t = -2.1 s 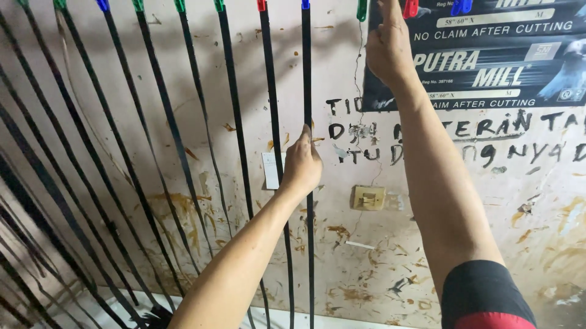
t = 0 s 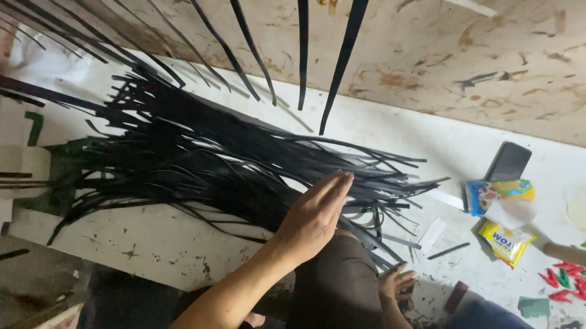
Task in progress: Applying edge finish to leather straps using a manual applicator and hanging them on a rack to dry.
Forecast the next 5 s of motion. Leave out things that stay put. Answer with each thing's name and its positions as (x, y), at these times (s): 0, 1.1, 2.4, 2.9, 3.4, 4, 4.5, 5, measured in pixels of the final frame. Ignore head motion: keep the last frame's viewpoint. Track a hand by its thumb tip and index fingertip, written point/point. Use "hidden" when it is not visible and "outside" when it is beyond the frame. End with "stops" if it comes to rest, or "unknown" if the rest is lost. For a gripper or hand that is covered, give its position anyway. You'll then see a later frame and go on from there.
black leather strap: hidden hidden (348, 316) outside outside outside outside outside
left hand: (342, 201)/(351, 177) (323, 252)/(324, 250) outside outside outside outside outside outside
right hand: (395, 267)/(408, 264) (362, 279)/(405, 265) (357, 324)/(358, 326) outside outside outside outside outside

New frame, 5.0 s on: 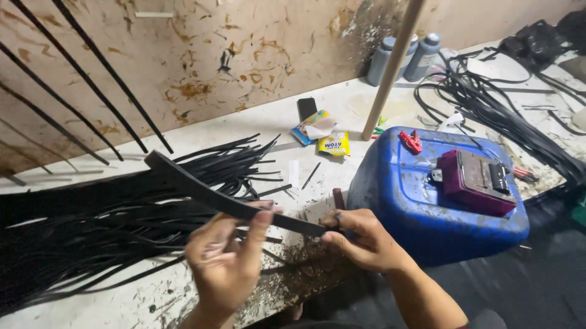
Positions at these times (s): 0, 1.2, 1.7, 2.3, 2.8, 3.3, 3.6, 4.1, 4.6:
black leather strap: (284, 222) (393, 227) (490, 199) (480, 150) (470, 106) (471, 109) (473, 112) (468, 114) (466, 117)
left hand: (275, 224)/(264, 224) (364, 222)/(360, 212) (458, 196)/(450, 180) (503, 168)/(480, 169) (510, 147)/(503, 146) (514, 150)/(506, 152) (514, 152)/(506, 154) (509, 154)/(502, 157) (518, 157)/(513, 159)
right hand: (322, 235)/(324, 233) (447, 246)/(437, 245) (537, 220)/(527, 210) (504, 169)/(521, 178) (500, 165)/(508, 169) (503, 163)/(508, 166) (503, 160)/(511, 166) (503, 160)/(516, 170) (507, 165)/(517, 174)

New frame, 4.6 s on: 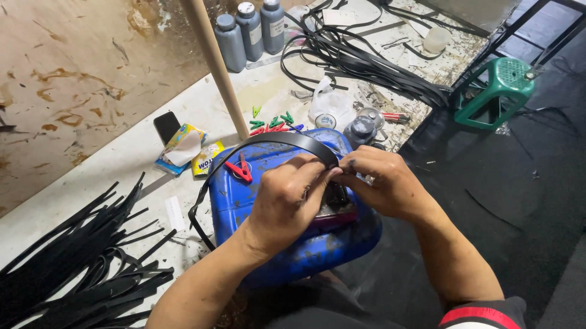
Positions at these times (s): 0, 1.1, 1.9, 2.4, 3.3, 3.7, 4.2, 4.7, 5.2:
black leather strap: (270, 137) (248, 180) (220, 185) (226, 191) (227, 194) (230, 193) (234, 193) (332, 184) (335, 187)
left hand: (333, 171)/(329, 176) (292, 194)/(295, 201) (307, 191)/(307, 191) (321, 183)/(317, 191) (317, 187)/(315, 195) (317, 188)/(316, 194) (321, 190)/(321, 197) (318, 190)/(317, 196) (317, 192)/(315, 198)
right hand: (334, 175)/(346, 182) (325, 183)/(328, 181) (328, 182)/(333, 182) (338, 182)/(342, 182) (349, 181)/(355, 182) (358, 179)/(362, 181) (347, 184)/(353, 185) (343, 185)/(349, 184) (349, 185)/(355, 184)

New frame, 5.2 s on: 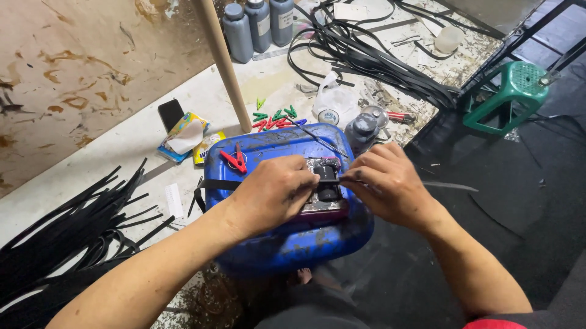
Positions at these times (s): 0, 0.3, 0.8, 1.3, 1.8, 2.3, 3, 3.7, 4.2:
right hand: (342, 180)/(348, 180) (341, 179)/(345, 179) (332, 180)/(340, 181) (337, 180)/(344, 180) (344, 181)/(351, 183) (352, 184)/(360, 185) (338, 183)/(347, 185) (357, 188)/(366, 191) (354, 187)/(362, 188)

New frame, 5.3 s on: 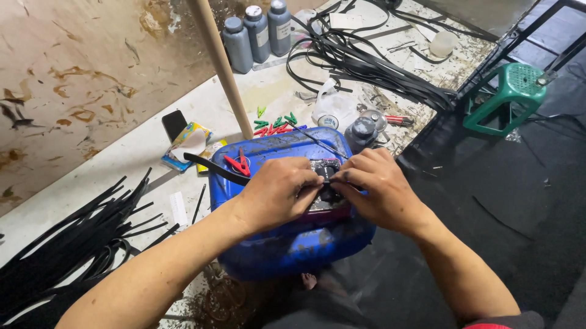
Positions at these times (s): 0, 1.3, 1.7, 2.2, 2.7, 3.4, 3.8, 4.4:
black leather strap: (327, 181) (327, 181) (329, 181) (334, 181) (351, 184) (371, 180) (375, 180) (391, 179)
left hand: (316, 185)/(315, 191) (316, 185)/(314, 190) (317, 185)/(317, 189) (318, 185)/(318, 187) (321, 183)/(318, 189) (330, 177)/(333, 183) (335, 180)/(333, 184) (353, 178)/(348, 185)
right hand: (334, 183)/(341, 184) (336, 184)/(341, 184) (339, 185)/(344, 186) (345, 184)/(354, 187) (371, 187)/(376, 186) (395, 182)/(399, 181) (400, 182)/(406, 182) (419, 183)/(424, 184)

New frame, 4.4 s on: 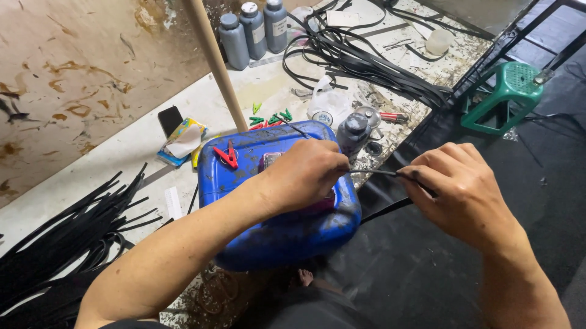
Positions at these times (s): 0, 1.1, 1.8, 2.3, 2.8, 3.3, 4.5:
black leather strap: (375, 172) (383, 168) (395, 257) outside outside outside (314, 312)
left hand: (339, 171)/(334, 178) (347, 170)/(351, 168) (376, 253)/(370, 276) outside outside outside outside
right hand: (401, 175)/(406, 177) (408, 181)/(416, 184) (415, 271)/(419, 272) outside outside outside (320, 128)/(324, 128)

